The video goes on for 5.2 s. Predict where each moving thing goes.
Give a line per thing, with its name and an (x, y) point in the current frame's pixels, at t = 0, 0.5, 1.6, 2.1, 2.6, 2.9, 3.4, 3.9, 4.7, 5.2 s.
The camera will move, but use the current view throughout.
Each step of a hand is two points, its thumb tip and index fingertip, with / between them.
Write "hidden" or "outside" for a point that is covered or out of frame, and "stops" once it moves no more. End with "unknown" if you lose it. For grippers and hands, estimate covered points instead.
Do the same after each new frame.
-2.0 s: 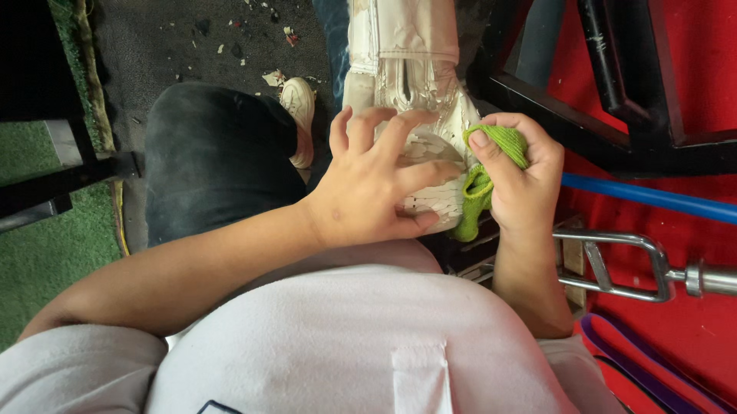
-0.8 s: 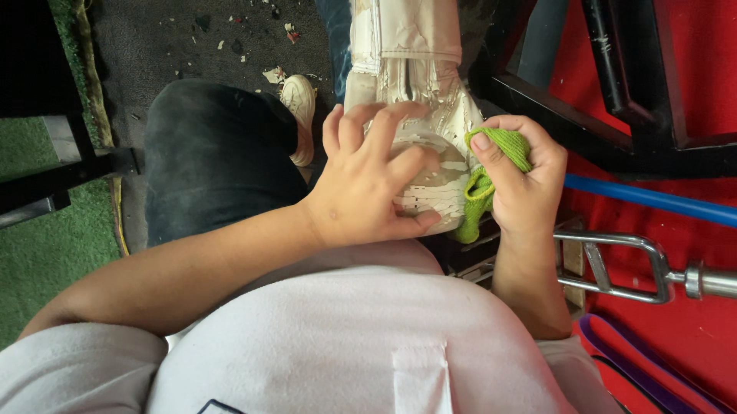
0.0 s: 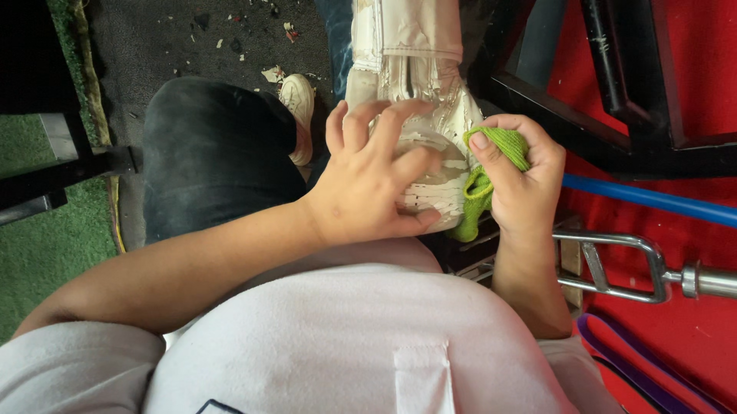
green cloth: (489, 167) (490, 168) (489, 166) (488, 167) (481, 169) (482, 170) (481, 170) (463, 189) (474, 166) (469, 174)
left hand: (435, 218)/(428, 166) (437, 219)/(429, 168) (434, 219)/(428, 167) (439, 215)/(429, 173) (452, 231)/(442, 165) (374, 187)/(349, 64) (310, 158)/(343, 31) (356, 199)/(423, 99) (371, 133)/(311, 40) (409, 223)/(413, 135)
right hand: (474, 133)/(481, 133) (475, 134)/(480, 133) (473, 133)/(480, 133) (472, 133)/(478, 132) (465, 136)/(473, 134) (466, 138)/(474, 136) (464, 139)/(472, 135) (426, 174)/(429, 167) (455, 132)/(464, 128) (439, 153)/(444, 149)

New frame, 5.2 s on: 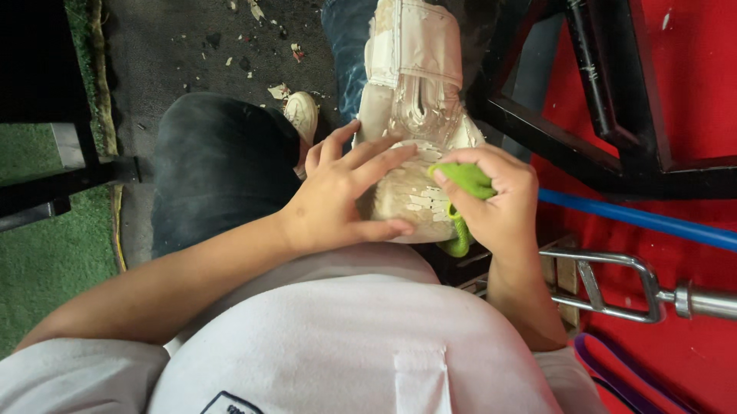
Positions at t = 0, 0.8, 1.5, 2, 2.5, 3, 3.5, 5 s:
green cloth: (465, 190) (460, 196) (457, 194) (457, 200) (455, 196) (460, 196) (455, 211) (442, 216)
left hand: (408, 235)/(413, 152) (404, 237)/(407, 151) (408, 239)/(411, 154) (409, 242)/(412, 155) (409, 241)/(413, 155) (409, 241)/(414, 154) (408, 243)/(411, 152) (413, 250)/(413, 154)
right hand: (437, 169)/(443, 166) (431, 182)/(434, 175) (425, 183)/(427, 177) (424, 193)/(430, 189) (423, 187)/(426, 180) (431, 192)/(435, 187) (426, 210)/(411, 182) (414, 240)/(414, 197)

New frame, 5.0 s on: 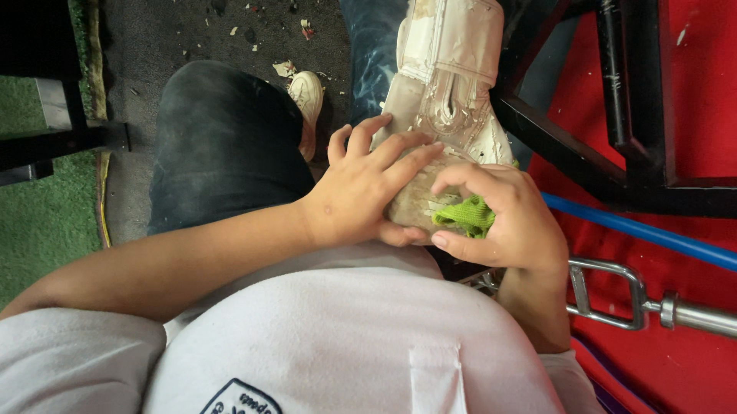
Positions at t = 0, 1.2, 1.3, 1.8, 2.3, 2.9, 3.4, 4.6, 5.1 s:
green cloth: (466, 215) (467, 220) (466, 220) (468, 219) (616, 177) (490, 143) (490, 133) stops
left hand: (428, 246)/(438, 148) (427, 246)/(438, 149) (427, 246)/(438, 149) (429, 244)/(438, 148) (422, 247)/(442, 147) (428, 243)/(439, 141) (426, 243)/(438, 140) (427, 242)/(432, 134) (425, 241)/(436, 139)
right hand: (434, 237)/(438, 193) (428, 247)/(436, 204) (429, 250)/(435, 199) (432, 250)/(437, 199) (684, 178)/outside (456, 189)/(449, 183) (431, 193)/(430, 187) (449, 202)/(447, 191) (448, 203)/(441, 193)

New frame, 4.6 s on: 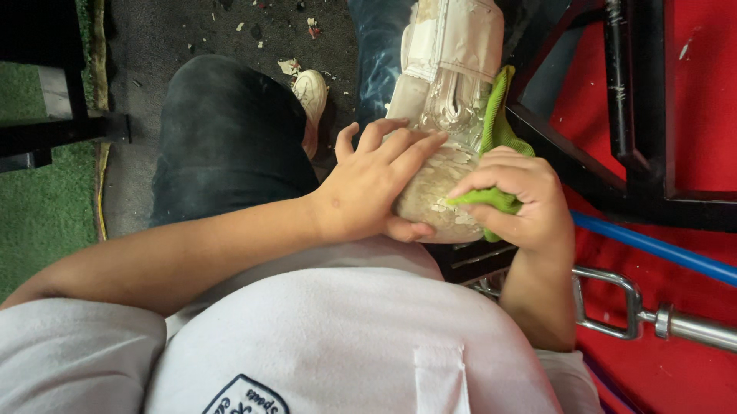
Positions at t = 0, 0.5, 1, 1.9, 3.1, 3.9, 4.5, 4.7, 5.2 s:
right hand: (457, 205)/(455, 194) (456, 205)/(449, 196) (461, 209)/(437, 202) (468, 211)/(445, 207) (463, 211)/(442, 206) (465, 218)/(446, 208) (451, 214)/(438, 212) (463, 204)/(449, 209) (438, 203)/(438, 214)

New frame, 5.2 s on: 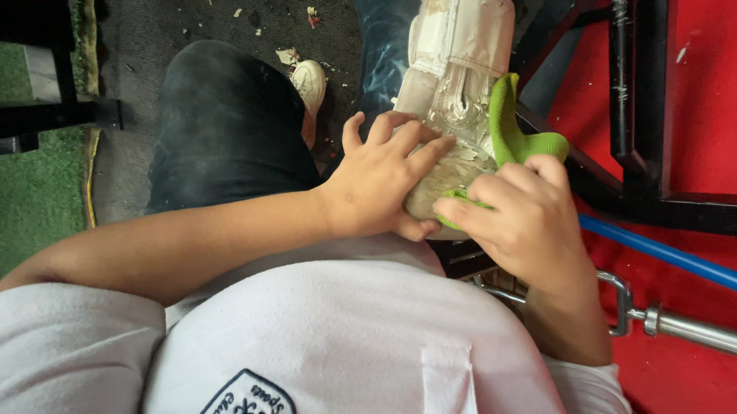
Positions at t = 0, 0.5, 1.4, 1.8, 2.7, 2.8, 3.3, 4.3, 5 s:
green cloth: (514, 148) (511, 176) stops
right hand: (446, 199)/(445, 210) (463, 231)/(462, 221) (446, 207)/(464, 209) (451, 204)/(466, 208) (458, 202)/(474, 206) (442, 210)/(457, 217) (455, 195)/(470, 198) (442, 218)/(460, 217) (465, 190)/(480, 195)

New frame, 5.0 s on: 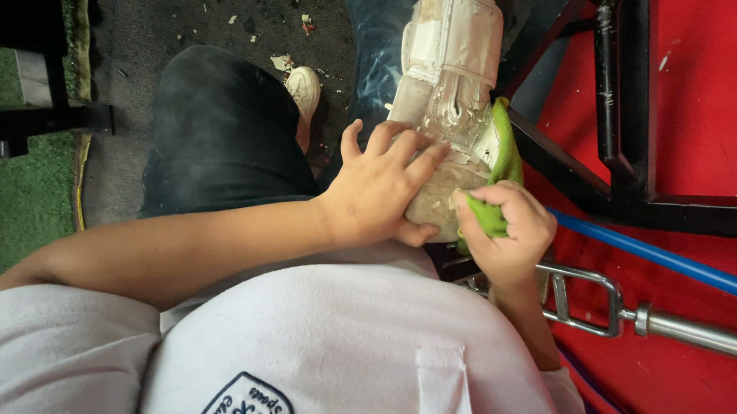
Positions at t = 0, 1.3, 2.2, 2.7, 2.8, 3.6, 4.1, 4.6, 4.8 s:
green cloth: (504, 175) (495, 201) (497, 205) (493, 213) (490, 208) (492, 216) (492, 211) (491, 210) (496, 215)
right hand: (458, 193)/(473, 197) (462, 189)/(477, 194) (466, 193)/(480, 198) (455, 206)/(470, 205) (453, 195)/(470, 198) (454, 211)/(468, 211) (459, 203)/(472, 194) (461, 198)/(471, 196) (467, 206)/(476, 205)

